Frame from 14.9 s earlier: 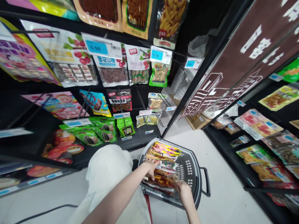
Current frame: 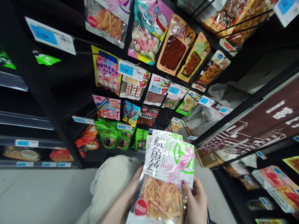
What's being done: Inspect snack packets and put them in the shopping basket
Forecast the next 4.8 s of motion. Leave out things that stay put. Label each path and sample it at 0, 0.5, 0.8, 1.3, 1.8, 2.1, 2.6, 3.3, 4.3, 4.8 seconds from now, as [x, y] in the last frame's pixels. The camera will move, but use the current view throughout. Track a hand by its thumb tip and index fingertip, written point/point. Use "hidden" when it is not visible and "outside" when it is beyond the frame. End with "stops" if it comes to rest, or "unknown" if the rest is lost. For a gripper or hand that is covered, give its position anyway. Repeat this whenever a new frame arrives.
white and green shredded squid packet: [164, 184] [204, 189] [236, 216] [201, 207] [200, 209] [201, 209] [199, 208] [201, 205] [227, 222] [231, 222]
stack of white and green shredded squid packets: [161, 135] [154, 162] [149, 158] [144, 153] [143, 155] [142, 155] [142, 154] [143, 154] stops
left hand: [152, 170]/[152, 164] [147, 163]/[143, 154] [142, 161]/[139, 152] [137, 159]/[141, 152] [138, 159]/[141, 151] stops
right hand: [184, 181]/[185, 177] [217, 189]/[215, 186] [205, 192]/[203, 194] [181, 191]/[178, 196] [178, 195]/[177, 202] [179, 195]/[178, 200] [178, 196]/[176, 197] [179, 189]/[178, 188] [198, 200]/[197, 200] [205, 202]/[197, 196]

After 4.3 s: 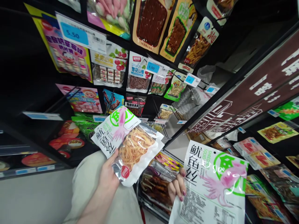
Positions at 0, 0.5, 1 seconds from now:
white and green shredded squid packet: [211, 193] [215, 192] [164, 172]
stack of white and green shredded squid packets: [127, 144] [129, 146] [137, 155]
left hand: [122, 150]/[126, 142] [123, 151]/[126, 142] [142, 161]/[142, 151]
right hand: [186, 179]/[185, 179] [192, 179]/[185, 175] [189, 164]/[184, 164]

